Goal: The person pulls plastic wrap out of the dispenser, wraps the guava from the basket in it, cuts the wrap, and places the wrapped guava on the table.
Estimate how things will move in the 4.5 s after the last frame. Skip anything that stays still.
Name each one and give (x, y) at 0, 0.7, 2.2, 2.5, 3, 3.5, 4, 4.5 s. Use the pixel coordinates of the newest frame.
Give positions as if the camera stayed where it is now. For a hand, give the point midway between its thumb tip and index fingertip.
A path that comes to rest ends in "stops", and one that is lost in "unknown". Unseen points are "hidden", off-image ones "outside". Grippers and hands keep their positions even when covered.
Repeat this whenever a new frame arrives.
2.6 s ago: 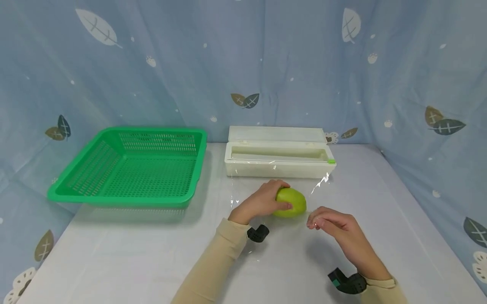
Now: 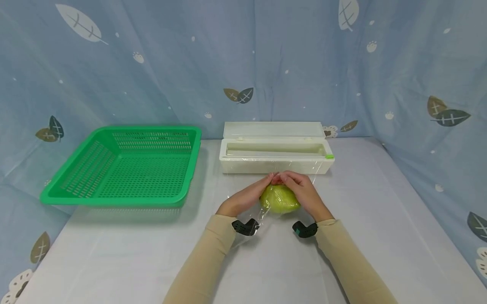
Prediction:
left hand: (275, 176) (270, 171) (253, 241) (247, 252) (222, 248) (211, 230) (218, 210) (249, 197)
right hand: (277, 179) (268, 184) stops

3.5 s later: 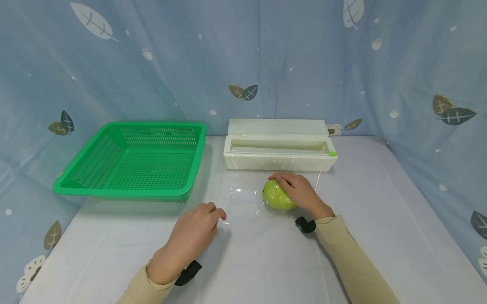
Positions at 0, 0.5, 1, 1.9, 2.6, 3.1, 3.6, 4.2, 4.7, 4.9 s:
clear plastic wrap sheet: (264, 190) (265, 186) (271, 182) (279, 177) stops
left hand: (215, 223) (221, 203) (251, 192) (280, 161) (283, 159) (282, 163) (280, 162) (264, 179) stops
right hand: (272, 180) (272, 179) (272, 179) (274, 178) (280, 166) (278, 169) (277, 177) stops

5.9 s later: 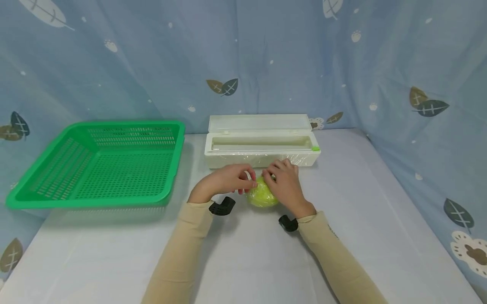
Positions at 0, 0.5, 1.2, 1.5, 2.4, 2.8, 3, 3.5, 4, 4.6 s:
left hand: (253, 185) (251, 197) (261, 191) (265, 170) (262, 181) (260, 179) (260, 179) (260, 177) (257, 175) (254, 173)
right hand: (263, 174) (264, 174) (265, 175) (264, 173) (268, 166) (272, 164) (272, 167) (266, 185) (270, 177) (272, 174)

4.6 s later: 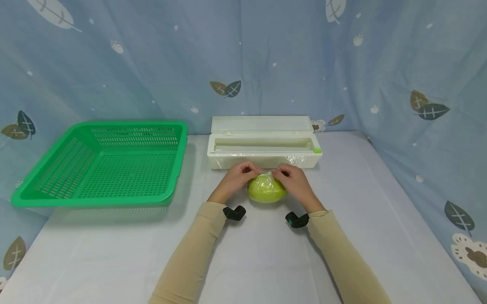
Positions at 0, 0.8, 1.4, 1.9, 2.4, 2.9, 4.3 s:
left hand: (256, 174) (258, 175) (259, 181) (270, 181) stops
right hand: (274, 175) (268, 172) (267, 176) (269, 178) (272, 176) (303, 151) (313, 147)

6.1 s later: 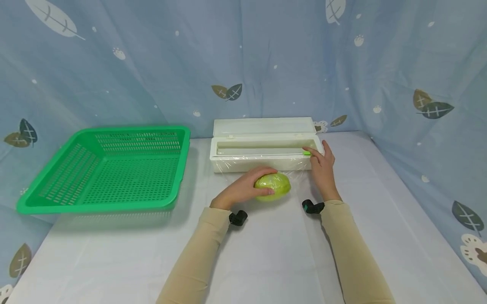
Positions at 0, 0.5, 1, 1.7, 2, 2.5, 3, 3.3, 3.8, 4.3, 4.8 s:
small green slide cutter: (307, 153) (309, 152) (306, 152) (305, 152) (304, 152) (303, 153) (300, 152) stops
right hand: (310, 153) (309, 154) (308, 154) (306, 154) (306, 154) (304, 155) (301, 155) stops

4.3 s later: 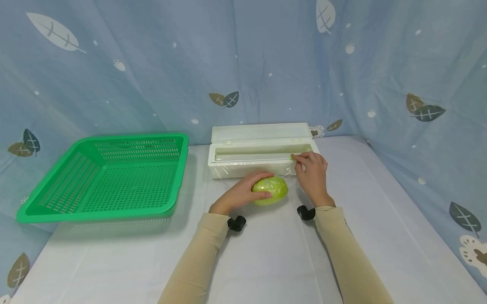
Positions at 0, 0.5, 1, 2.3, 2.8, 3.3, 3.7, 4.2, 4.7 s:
small green slide cutter: (294, 156) (293, 157) (291, 157) (286, 157) (285, 157) (284, 157) stops
right hand: (295, 159) (294, 159) (293, 160) (286, 161) (285, 161) (285, 161) (284, 161) stops

